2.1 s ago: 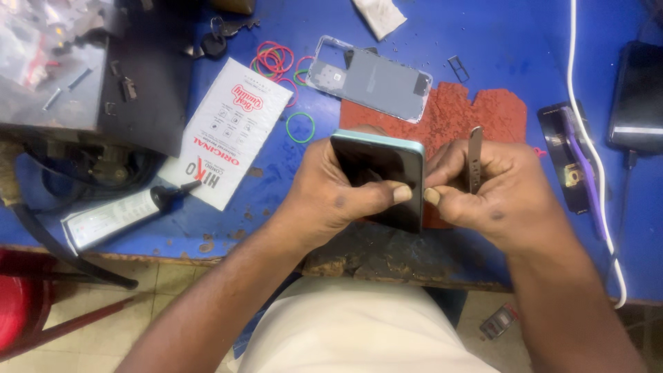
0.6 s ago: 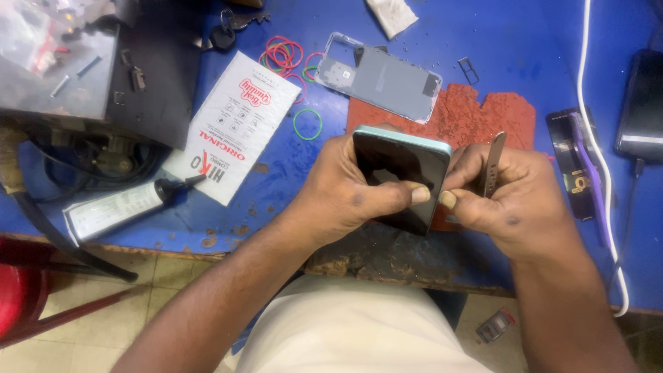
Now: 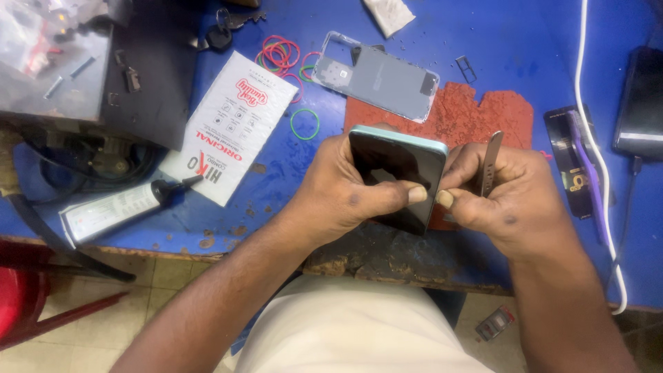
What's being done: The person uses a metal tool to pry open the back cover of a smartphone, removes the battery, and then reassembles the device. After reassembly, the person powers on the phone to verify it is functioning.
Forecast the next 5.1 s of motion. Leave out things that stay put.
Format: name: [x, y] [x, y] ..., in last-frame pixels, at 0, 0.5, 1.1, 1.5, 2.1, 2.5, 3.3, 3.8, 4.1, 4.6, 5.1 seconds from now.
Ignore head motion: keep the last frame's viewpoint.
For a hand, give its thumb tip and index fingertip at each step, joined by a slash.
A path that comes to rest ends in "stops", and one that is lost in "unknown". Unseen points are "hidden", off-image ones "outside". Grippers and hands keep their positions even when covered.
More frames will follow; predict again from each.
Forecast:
teal-edged Oppo smartphone: [397, 177] [398, 177] [398, 178] [398, 178] [412, 180] [424, 187] [397, 120] [398, 110] [390, 103] [395, 97] [391, 91]
metal tweezers: [489, 169] [488, 168] [489, 170] [490, 169] [506, 155] [519, 158] [555, 167] stops
black charging cable: hidden hidden hidden hidden hidden hidden hidden [630, 157] [631, 175] [426, 189] [429, 190]
left hand: [416, 195]/[418, 161] [418, 194]/[419, 162] [419, 195]/[422, 163] [419, 195]/[421, 165] [420, 167]/[423, 134] [431, 187]/[442, 134] [424, 187]/[431, 163] [425, 149]/[434, 129] [410, 129]/[424, 119] [424, 137]/[433, 122] [427, 143]/[436, 131]
right hand: [449, 201]/[447, 192] [448, 200]/[448, 192] [449, 202]/[450, 192] [449, 202]/[451, 194] [499, 155]/[512, 144] [453, 180]/[465, 138] [662, 145]/outside [617, 155]/[641, 156] [628, 163]/[637, 159] [436, 200]/[435, 182] [438, 194]/[462, 186]

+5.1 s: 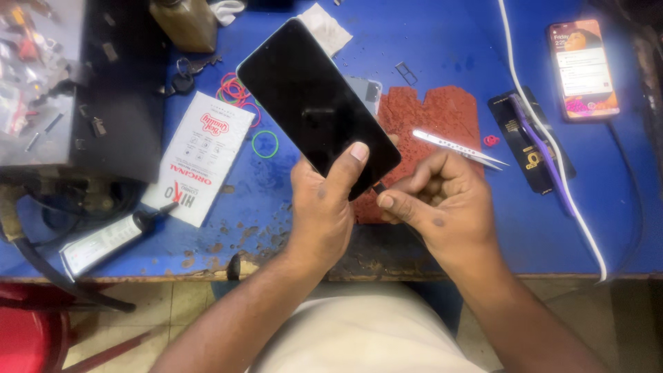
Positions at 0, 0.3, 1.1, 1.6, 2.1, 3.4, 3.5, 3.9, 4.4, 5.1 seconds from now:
teal-edged Oppo smartphone: [319, 109] [329, 115] [390, 115] [357, 126] [381, 116] [374, 132] [371, 112] [393, 91] stops
black charging cable: [381, 192] [383, 198] [403, 209] hidden hidden [423, 212] [423, 197] [426, 174] stops
left hand: [359, 149]/[371, 138] [367, 159]/[373, 148] [381, 164]/[359, 107] [494, 201]/[534, 111] [517, 265]/[578, 195] [313, 53]/[329, 29] [301, 51]/[327, 27] [330, 76]/[348, 55] [331, 83]/[342, 61] [338, 84]/[352, 68]
right hand: [389, 194]/[411, 183] [388, 199]/[413, 174] [436, 136]/[384, 122] [426, 163]/[367, 160] [434, 130]/[366, 137] [439, 135]/[368, 127] [439, 118]/[367, 114] [460, 90]/[385, 82] [464, 91]/[392, 80] [460, 89]/[392, 80]

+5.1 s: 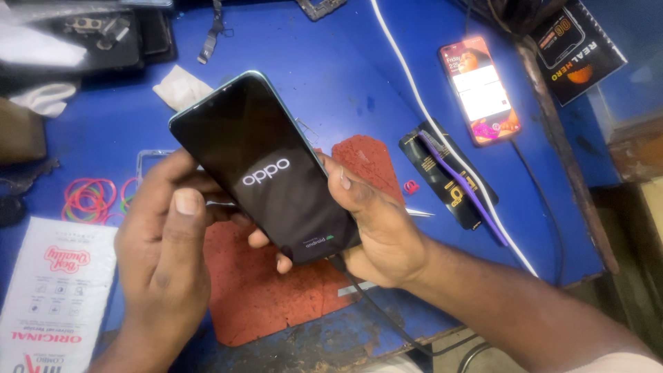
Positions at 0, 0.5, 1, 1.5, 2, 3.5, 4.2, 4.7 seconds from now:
teal-edged Oppo smartphone: [265, 170] [263, 171] [260, 171] [267, 174] [267, 174] [265, 194] [263, 207] [259, 226]
black charging cable: [338, 263] [335, 262] [333, 263] [334, 265] [336, 264] [317, 284] [316, 286] [311, 292]
left hand: [188, 192]/[212, 152] [192, 196]/[217, 156] [189, 196]/[213, 155] [197, 197]/[220, 159] [199, 196]/[222, 158] [206, 210]/[212, 169] [183, 204]/[198, 179] [183, 222]/[186, 186]
right hand: [342, 166]/[268, 153] [340, 167]/[266, 158] [338, 168]/[264, 157] [340, 167]/[265, 158] [340, 166]/[269, 163] [328, 176]/[262, 190] [324, 186]/[261, 193] [314, 240]/[267, 199]

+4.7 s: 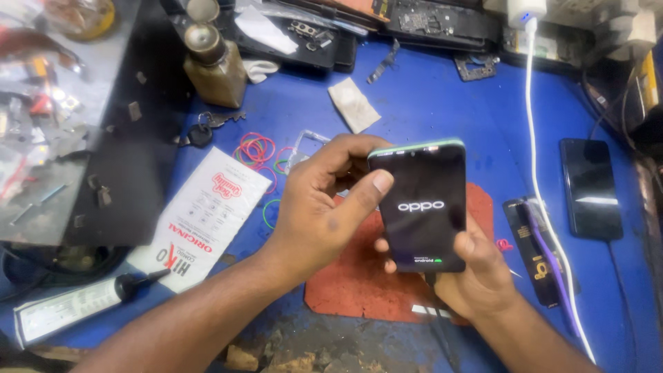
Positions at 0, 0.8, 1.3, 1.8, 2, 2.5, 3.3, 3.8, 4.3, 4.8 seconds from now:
teal-edged Oppo smartphone: [421, 207] [418, 235] [442, 247] [443, 251] [443, 252] [434, 254] [431, 253] [425, 245] [406, 215] [389, 179]
black charging cable: [430, 280] [411, 290] [423, 293] [425, 295] [424, 296] [417, 315] [413, 312] [412, 307] [412, 295] [430, 281]
left hand: [385, 180]/[391, 156] [398, 210]/[408, 188] [429, 240]/[444, 212] [432, 244]/[450, 220] [432, 242]/[446, 218] [422, 230]/[437, 210] [420, 224]/[433, 208] [410, 209]/[421, 192] [379, 174]/[390, 166] [341, 137]/[356, 120]
right hand: [466, 235]/[409, 193] [461, 243]/[437, 194] [460, 236]/[468, 220] [465, 243]/[469, 229] [464, 239]/[471, 224] [461, 222]/[462, 205] [461, 221]/[461, 209] [439, 227]/[441, 187] [422, 234]/[417, 198] [415, 250]/[418, 205]

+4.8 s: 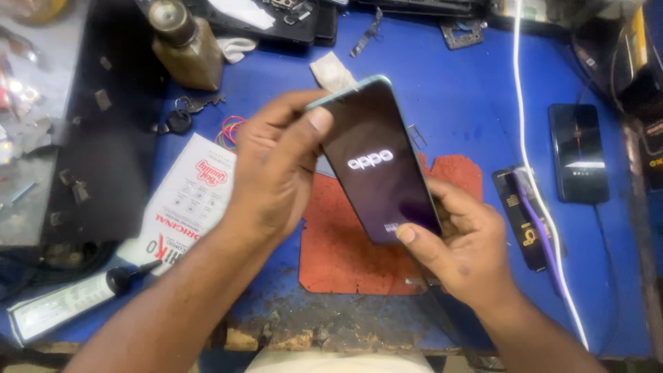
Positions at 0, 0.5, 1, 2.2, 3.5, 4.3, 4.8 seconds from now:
teal-edged Oppo smartphone: [374, 161] [357, 152] [361, 168] [378, 173] [385, 186] [387, 195] [345, 202]
black charging cable: [420, 261] [409, 259] [399, 256] [403, 253] [403, 267] [399, 276] [383, 291]
left hand: [321, 118]/[336, 100] [299, 106]/[310, 92] [311, 111]/[325, 108] [340, 131]/[343, 132] [349, 145]/[357, 140] [350, 153]/[351, 122] [445, 271]/[479, 183]
right hand: [404, 231]/[405, 186] [395, 237]/[402, 214] [408, 217]/[390, 181] [406, 211]/[392, 188] [418, 214]/[405, 174] [443, 204]/[378, 197] [414, 221]/[364, 201]

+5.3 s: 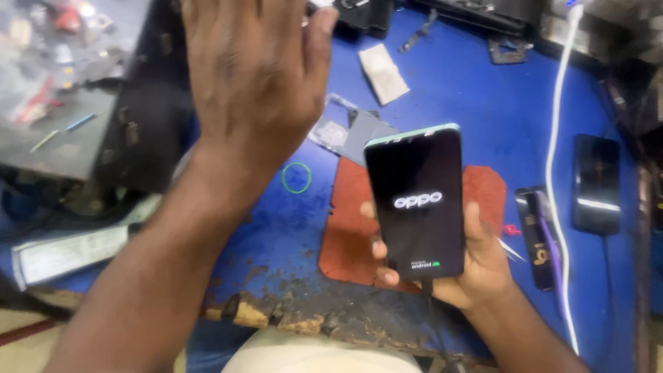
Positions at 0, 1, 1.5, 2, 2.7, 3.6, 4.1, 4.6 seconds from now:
teal-edged Oppo smartphone: [417, 203] [458, 172] [431, 185] [430, 185] [437, 189] [437, 177] [429, 180] [431, 193]
black charging cable: [427, 287] [443, 264] [423, 268] [422, 267] [444, 281] hidden hidden [457, 276]
right hand: [478, 203]/[393, 186] [519, 186]/[441, 157] [481, 207]/[427, 186] [479, 204]/[426, 178] [505, 200]/[418, 173] [422, 229]/[468, 159] [411, 233]/[466, 162] [448, 231]/[431, 186]

